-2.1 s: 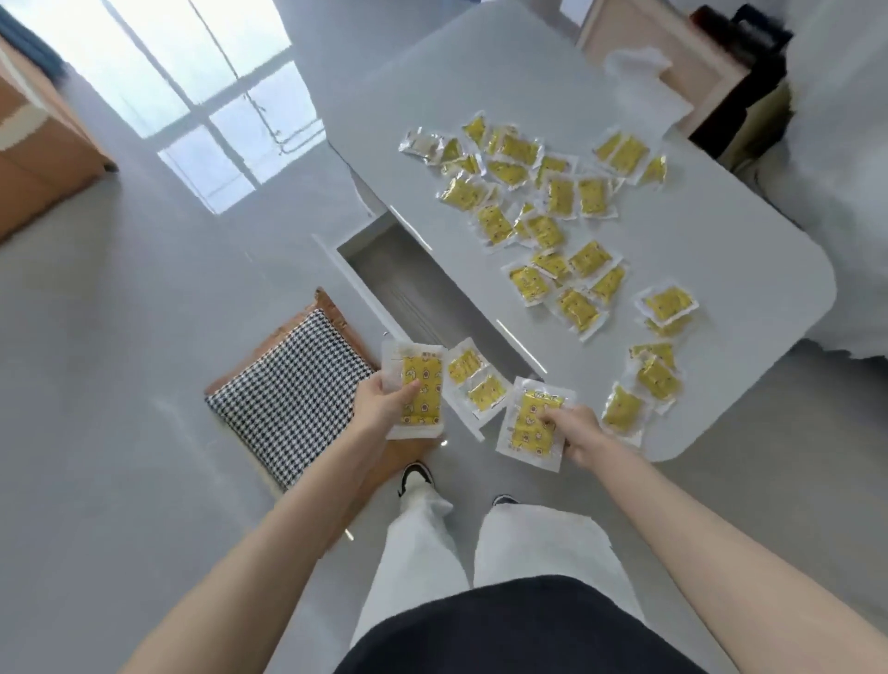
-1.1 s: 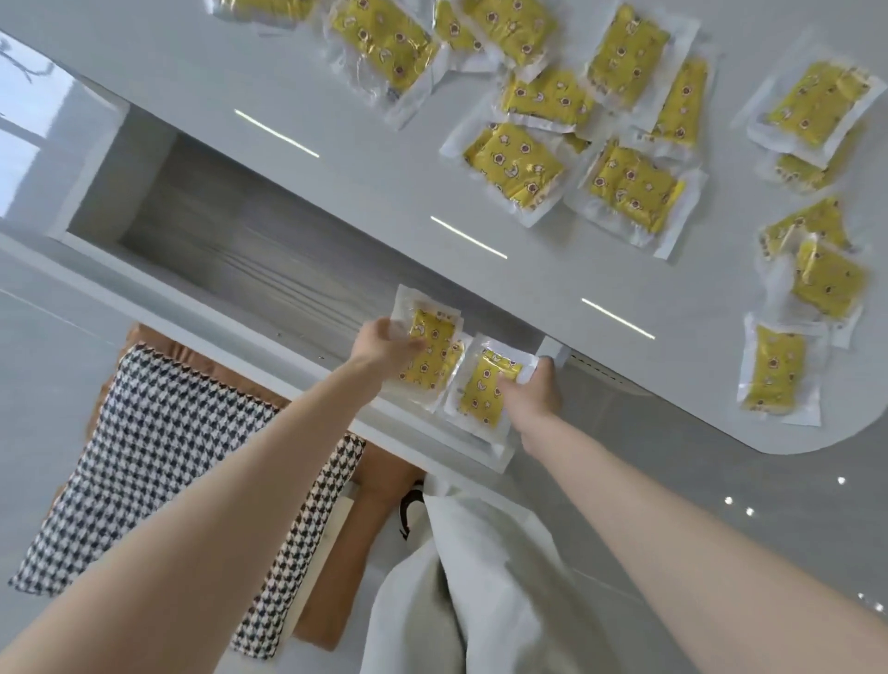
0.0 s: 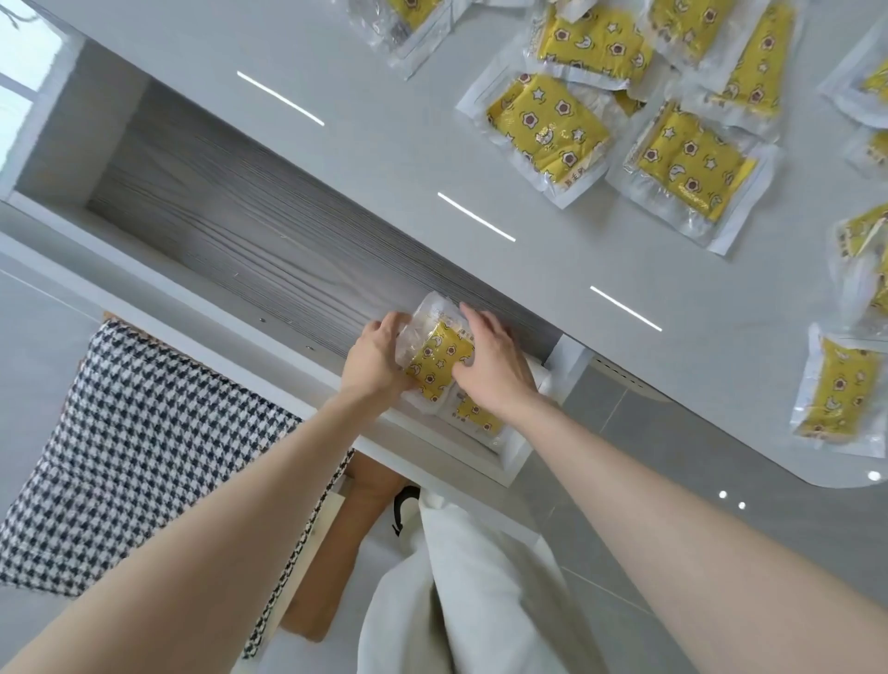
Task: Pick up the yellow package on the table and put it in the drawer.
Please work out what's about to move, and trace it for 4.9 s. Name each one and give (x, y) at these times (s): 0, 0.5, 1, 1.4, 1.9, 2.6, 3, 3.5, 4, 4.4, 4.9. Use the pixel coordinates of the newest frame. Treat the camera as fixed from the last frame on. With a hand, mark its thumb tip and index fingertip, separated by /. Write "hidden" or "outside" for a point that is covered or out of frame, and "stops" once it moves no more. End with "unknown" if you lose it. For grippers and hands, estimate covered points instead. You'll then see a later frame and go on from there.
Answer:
left hand: (418, 386)/(406, 318) (395, 367)/(388, 320) (349, 411)/(370, 346) unknown
right hand: (459, 361)/(463, 302) (462, 360)/(475, 307) (529, 444)/(515, 406) unknown

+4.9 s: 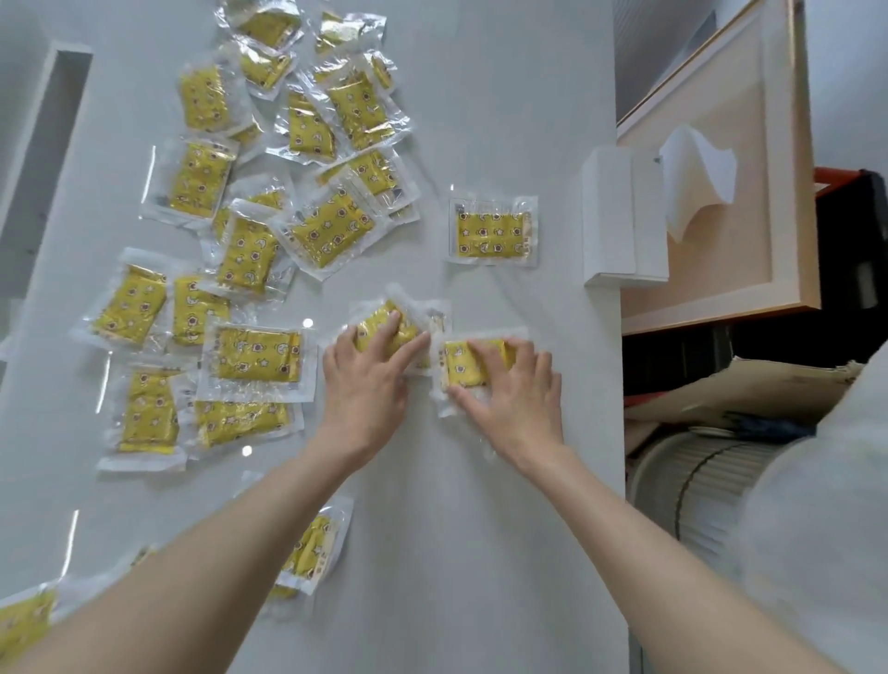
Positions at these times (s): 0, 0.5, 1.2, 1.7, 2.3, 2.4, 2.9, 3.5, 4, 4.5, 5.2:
pair of yellow packets: (388, 333) (369, 459) (388, 454) (399, 461) (274, 556) (192, 614) outside hidden outside outside outside
pair of yellow packets: (479, 364) (460, 486) (481, 532) (463, 536) (449, 631) outside outside outside outside outside outside
left hand: (400, 381)/(424, 333) (381, 506)/(333, 419) (375, 458)/(351, 485) (405, 463)/(375, 446) (229, 611)/(227, 589) outside/(111, 664) unknown
right hand: (451, 388)/(474, 342) (451, 518)/(460, 442) (485, 522)/(496, 555) (467, 526)/(487, 526) (456, 619)/(461, 649) outside unknown

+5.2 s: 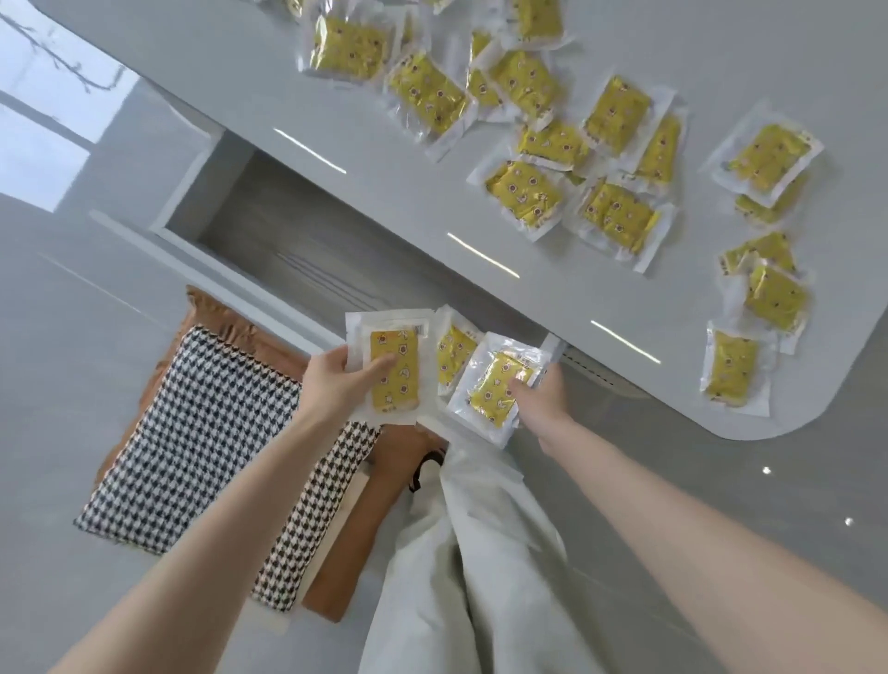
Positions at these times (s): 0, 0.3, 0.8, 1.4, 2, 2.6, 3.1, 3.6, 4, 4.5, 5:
pair of yellow packets: (393, 368) (403, 348) (410, 349) (405, 348) (403, 337) (406, 317) (397, 321) stops
pair of yellow packets: (501, 388) (492, 385) (483, 379) (486, 394) (486, 384) stops
left hand: (396, 353)/(388, 359) (404, 337)/(397, 336) (411, 335)/(403, 331) (409, 334)/(402, 327) (407, 323)/(400, 323) (397, 298)/(388, 283) (378, 320)/(373, 289) (379, 316)/(373, 286) (377, 307)/(373, 273) (737, 454)/(712, 351) outside
right hand: (511, 377)/(530, 369) (504, 377)/(516, 371) (501, 393)/(500, 345) (490, 398)/(490, 346) (486, 367)/(481, 345) (423, 326)/(428, 339) (426, 319)/(423, 292) (429, 325)/(424, 304) (462, 347)/(447, 328) outside/(844, 436) outside

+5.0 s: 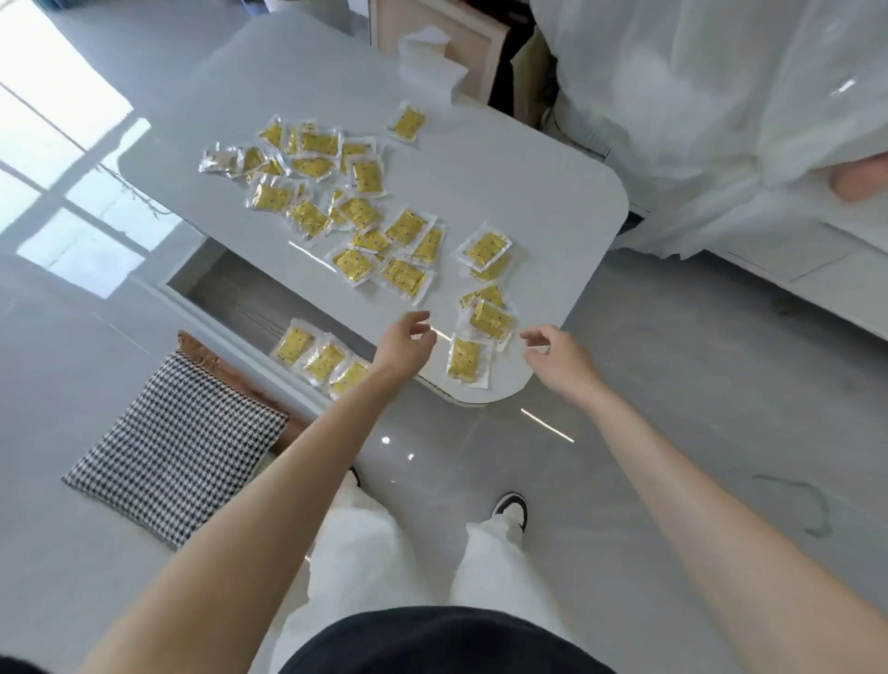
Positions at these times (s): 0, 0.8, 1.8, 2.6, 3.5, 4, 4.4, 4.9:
yellow packet: (466, 359) (466, 359) (472, 354) (475, 354) (423, 389) (311, 465) (241, 418) (198, 352)
pair of yellow packets: (488, 318) (488, 318) (485, 319) (482, 305) (469, 314) (395, 378) (344, 366) (304, 352)
left hand: (430, 329)/(429, 310) (462, 319)/(446, 311) (480, 351)/(459, 357) (470, 349)/(465, 351) (415, 390)/(407, 387) (291, 468)/(283, 466) (218, 415)/(212, 411) (171, 339)/(172, 336)
right hand: (527, 348)/(520, 334) (516, 298)/(507, 290) (488, 322)/(490, 305) (487, 308)/(478, 285) (462, 316)/(470, 306) (383, 387)/(387, 379) (330, 371)/(334, 367) (281, 351)/(294, 350)

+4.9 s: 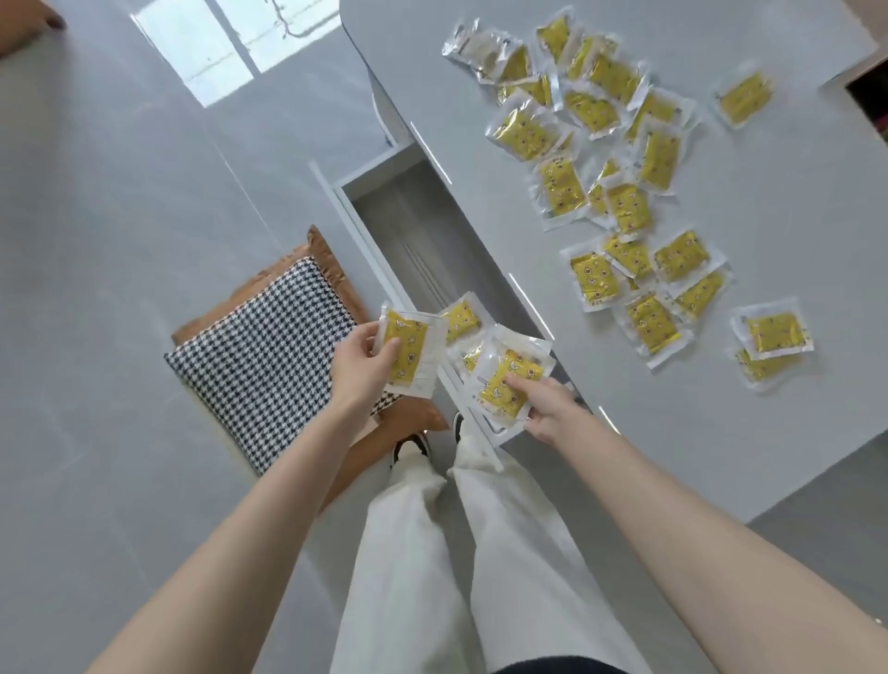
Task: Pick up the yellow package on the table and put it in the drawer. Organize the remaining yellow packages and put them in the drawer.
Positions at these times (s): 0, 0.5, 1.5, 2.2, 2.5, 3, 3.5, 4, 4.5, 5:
yellow packet: (407, 349) (421, 280) (437, 282) (450, 275) stops
pair of yellow packets: (509, 381) (481, 341) (459, 329) (486, 319) stops
white table drawer: (433, 278) (433, 278) (433, 278) (443, 284) (453, 272) (467, 282) (452, 269) (453, 266) (473, 253) (485, 270)
left hand: (394, 334)/(389, 320) (412, 264)/(415, 263) (425, 268)/(433, 248) (416, 314)/(387, 262) (443, 290)/(416, 242) (450, 256)/(453, 226) (469, 249)/(454, 245) (479, 240)/(454, 235) (463, 250)/(456, 240) (446, 262)/(431, 245)
right hand: (498, 382)/(505, 379) (465, 329)/(479, 338) (469, 339)/(482, 335) (465, 365)/(454, 353) (485, 365)/(488, 338) (550, 266)/(551, 259) (545, 241)/(549, 244) (524, 191)/(529, 198) (520, 179)/(526, 175) (518, 216)/(520, 209)

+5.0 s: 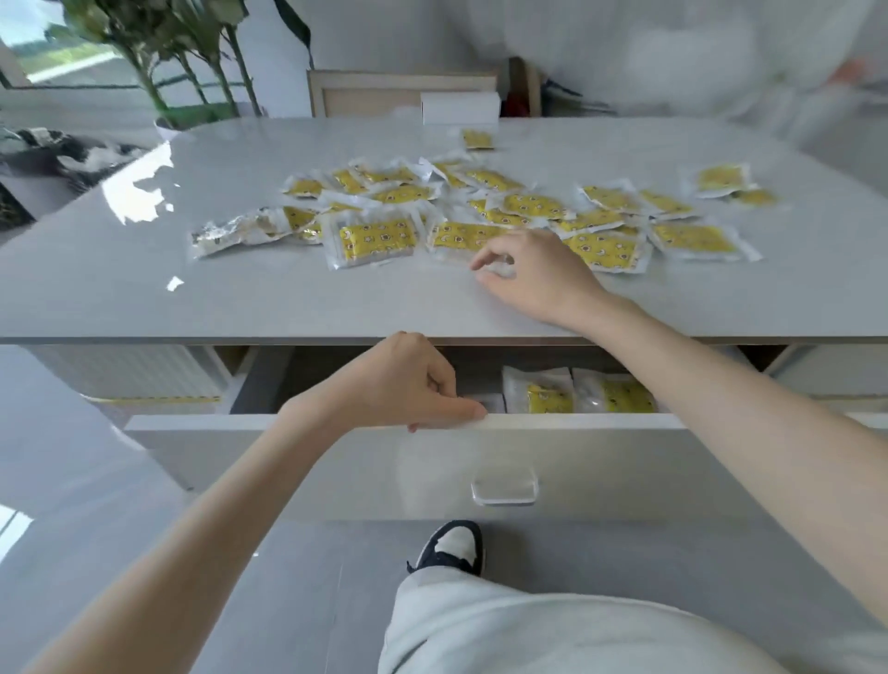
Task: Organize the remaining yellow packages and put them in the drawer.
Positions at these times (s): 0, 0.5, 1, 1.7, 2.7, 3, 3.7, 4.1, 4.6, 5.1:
white table drawer: (486, 417) (485, 466) (467, 428) stops
yellow packet: (465, 236) (465, 236) (465, 236) (489, 233) (466, 202) (460, 230) (463, 207) (450, 196) (474, 208) (475, 210)
yellow packet: (604, 250) (604, 250) (584, 256) (556, 264) (565, 201) (506, 219) (468, 211) (453, 198) (476, 209) (477, 210)
yellow packet: hidden hidden hidden hidden hidden (629, 224) (606, 238) (586, 252) (593, 264) (590, 268)
left hand: (482, 406)/(431, 419) (499, 519)/(439, 522) (445, 232)/(457, 222) (488, 231)/(477, 201) (456, 187)/(445, 202) (452, 189)/(474, 202) (475, 211)/(461, 191) (459, 198)/(452, 186) (481, 219)/(476, 191) (482, 220)/(474, 198)
right hand: (483, 265)/(472, 265) (524, 288)/(508, 280) (549, 221)/(539, 210) (534, 269)/(563, 243) (554, 198)/(561, 201) (534, 192)/(535, 191) (599, 243)/(609, 234) (576, 250)/(606, 287) (556, 269)/(599, 260) (582, 291)/(621, 239)

